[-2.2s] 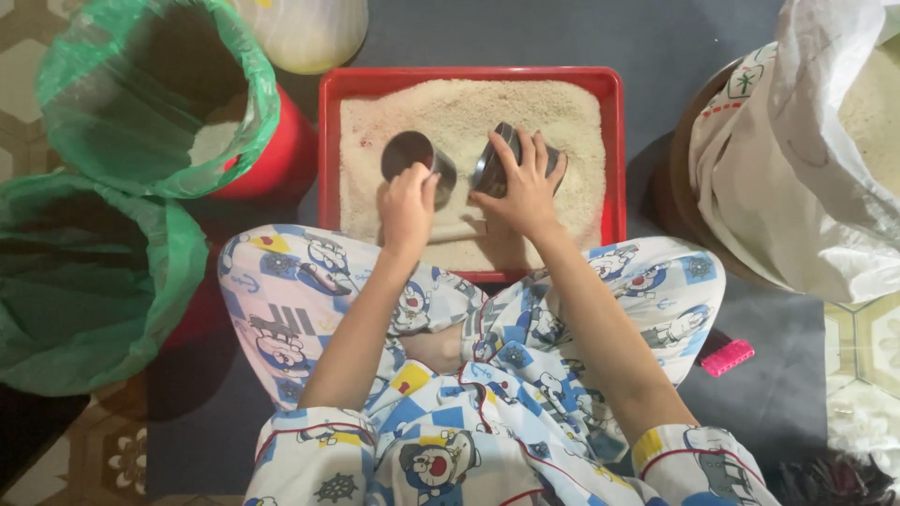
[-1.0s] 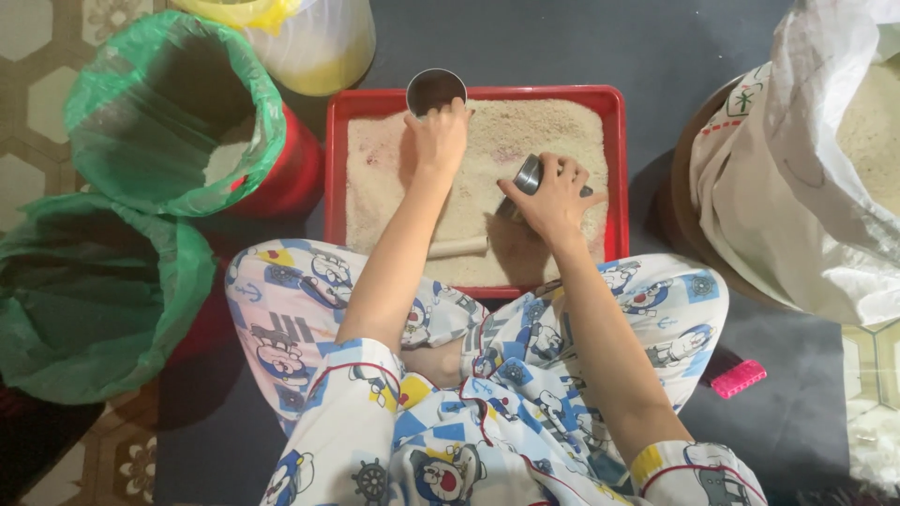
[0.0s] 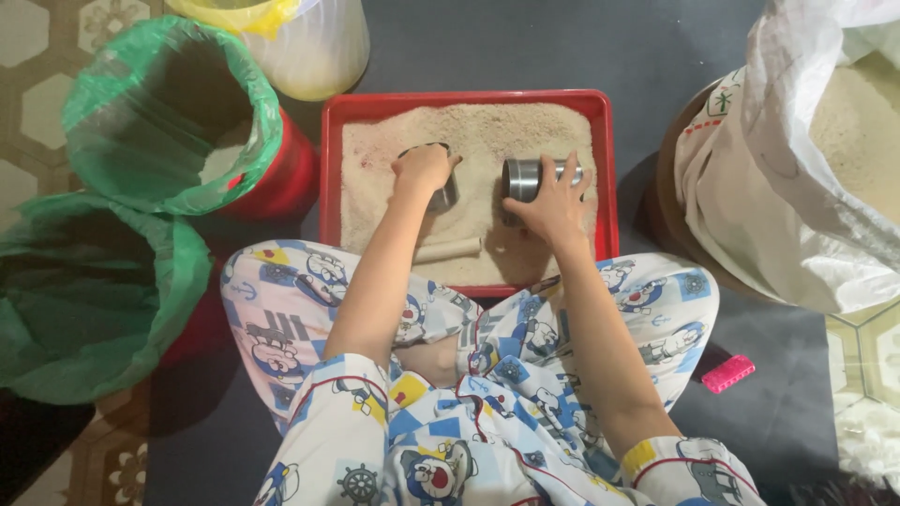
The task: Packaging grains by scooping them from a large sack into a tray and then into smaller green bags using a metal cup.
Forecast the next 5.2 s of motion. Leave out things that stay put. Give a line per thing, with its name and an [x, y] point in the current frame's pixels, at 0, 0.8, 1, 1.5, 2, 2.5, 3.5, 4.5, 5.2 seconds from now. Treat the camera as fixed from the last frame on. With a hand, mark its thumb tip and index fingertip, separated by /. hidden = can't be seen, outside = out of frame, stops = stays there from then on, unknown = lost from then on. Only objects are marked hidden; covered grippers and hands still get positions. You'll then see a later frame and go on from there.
small steel measuring cup: [430, 176] [415, 187] [418, 182] [354, 177] [363, 190] [412, 206] [431, 204] [423, 206] [407, 161]
large steel mug with handle: [540, 188] [573, 163] [570, 161] [568, 160] [548, 161] [493, 193] [503, 173] [500, 182] [494, 177]
left hand: [461, 157]/[440, 165] [440, 198]/[425, 193] [436, 190]/[423, 184] [389, 177]/[373, 168] [399, 185]/[390, 192] [443, 202]/[436, 204] [438, 198]/[440, 206] [453, 203]/[447, 204] [412, 155]/[406, 157]
right hand: [495, 200]/[544, 159] [534, 185]/[572, 141] [533, 184]/[568, 139] [526, 180]/[591, 125] [513, 196]/[552, 133] [469, 232]/[489, 172] [488, 217]/[547, 148] [480, 220]/[516, 156] [507, 176]/[539, 160]

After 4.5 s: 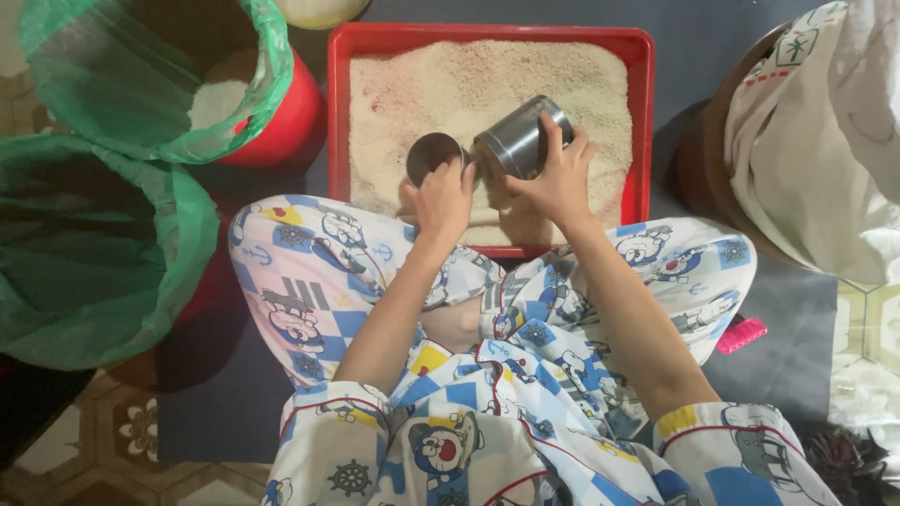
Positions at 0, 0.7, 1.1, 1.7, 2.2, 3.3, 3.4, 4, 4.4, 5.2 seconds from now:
small steel measuring cup: [439, 163] [441, 122] [471, 109] [471, 133] [441, 144] [463, 135] stops
large steel mug with handle: [523, 141] [517, 135] [546, 124] [543, 96] [502, 99] [588, 107] [600, 123] [551, 160] [560, 149] [509, 88]
white leveling stick: [480, 218] [480, 218] [480, 218] [480, 218] [480, 218] [480, 218] [480, 218] [480, 218] [480, 218] [429, 151]
left hand: [473, 162]/[464, 163] [436, 104]/[424, 108] [487, 118]/[465, 126] [482, 159]/[479, 143] [480, 168]/[436, 127] [438, 178]/[414, 148] [419, 187]/[402, 169] [493, 175]/[469, 149] [519, 161]/[524, 146] [437, 169]/[429, 155]
right hand: [499, 181]/[543, 113] [533, 134]/[564, 119] [569, 133]/[596, 116] [519, 132]/[580, 87] [479, 155]/[526, 99] [545, 142]/[605, 103] [559, 145]/[619, 110] [512, 185]/[565, 142] [535, 161]/[592, 126] [487, 146]/[536, 89]

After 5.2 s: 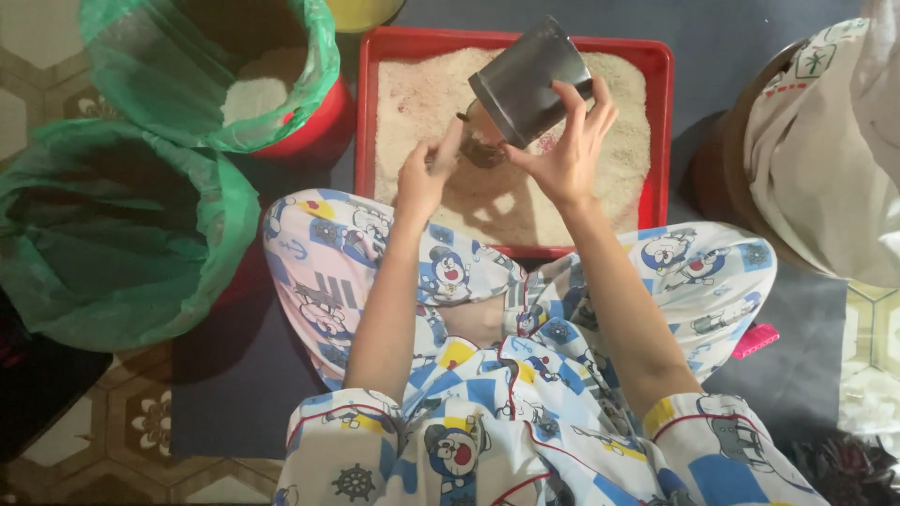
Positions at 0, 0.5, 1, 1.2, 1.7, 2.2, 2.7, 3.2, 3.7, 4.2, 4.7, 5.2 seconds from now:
small steel measuring cup: [482, 141] [482, 141] [482, 141] [482, 141] [482, 141] [482, 141] [487, 126] [468, 137] [465, 130] [469, 126] [445, 142] [402, 133]
large steel mug with handle: [529, 83] [514, 85] [629, 87] [637, 87] [604, 114] [597, 116] [574, 124] [574, 123] [572, 121] [571, 119] [571, 123] [578, 119]
white leveling stick: [447, 145] [440, 106] [503, 108] [519, 137] [497, 199] stops
left hand: [453, 164]/[445, 149] [443, 128]/[437, 105] [492, 117]/[499, 92] [509, 142]/[520, 122] [465, 146]/[460, 142] [453, 167]/[460, 156] [503, 168]/[463, 122] [495, 172]/[462, 132] [493, 171]/[461, 133] [495, 172]/[461, 130] [516, 161]/[465, 103] [520, 143]/[457, 94]
right hand: [504, 141]/[556, 85] [504, 147]/[536, 94] [587, 145]/[653, 98] [594, 137]/[664, 94] [586, 130]/[651, 103] [599, 120]/[649, 108] [604, 117]/[619, 126] stops

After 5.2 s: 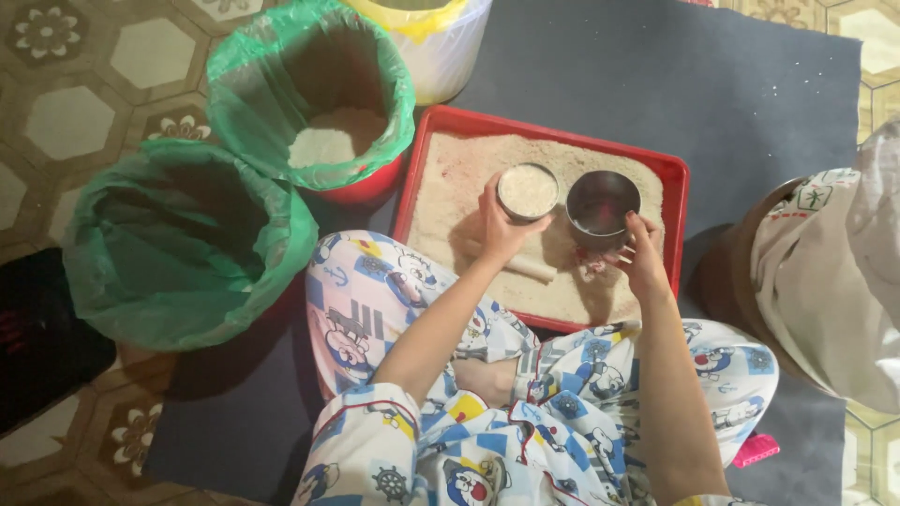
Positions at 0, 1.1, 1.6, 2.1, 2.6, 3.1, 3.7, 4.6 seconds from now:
small steel measuring cup: [526, 194] [385, 65] [380, 65] [378, 66] stops
large steel mug with handle: [603, 208] [570, 222] [583, 216] stops
left hand: [553, 219]/[504, 169] [403, 68]/[378, 73] [398, 72]/[361, 62] [395, 72]/[355, 62] [389, 69]/[356, 66] [380, 66]/[364, 70] [379, 68]/[354, 66] [376, 67]/[355, 65]
right hand: [630, 207]/[636, 216] [593, 233]/[615, 220] [609, 227]/[620, 222] stops

